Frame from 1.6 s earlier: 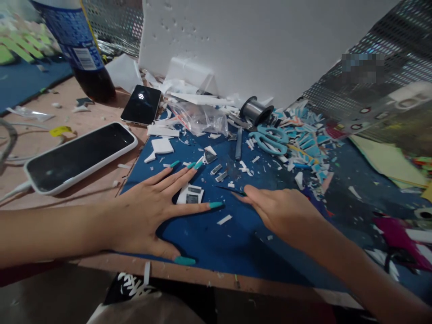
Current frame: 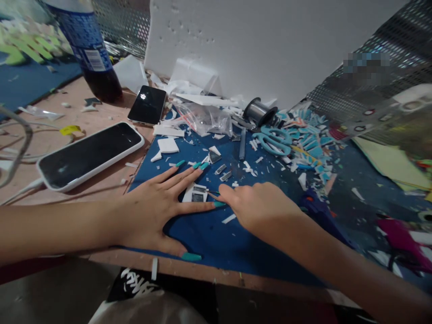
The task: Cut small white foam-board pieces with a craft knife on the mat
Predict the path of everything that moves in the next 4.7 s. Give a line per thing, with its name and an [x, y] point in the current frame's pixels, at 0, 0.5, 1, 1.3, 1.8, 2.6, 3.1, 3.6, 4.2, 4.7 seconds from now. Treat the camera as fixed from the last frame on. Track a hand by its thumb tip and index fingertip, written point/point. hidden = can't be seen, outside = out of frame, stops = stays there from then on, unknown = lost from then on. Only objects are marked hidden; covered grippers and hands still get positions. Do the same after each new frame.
green-handled craft knife: [219, 198] [218, 198] [220, 199] [224, 201] [250, 207] [235, 178] [240, 178] [243, 175] [226, 181] [228, 178]
small white foam-board piece with dark windows: [196, 194] [196, 194] [197, 194] [197, 194] [198, 194] [196, 191] [202, 194] [203, 197] [202, 199] [205, 202]
right hand: [229, 197]/[228, 198] [230, 197]/[228, 199] [230, 198]/[228, 200] [232, 199]/[232, 201] [251, 205]/[253, 209] [211, 188]/[207, 180] [216, 186]/[209, 181] [218, 190]/[220, 176] [208, 190]/[214, 190] [210, 186]/[220, 194]

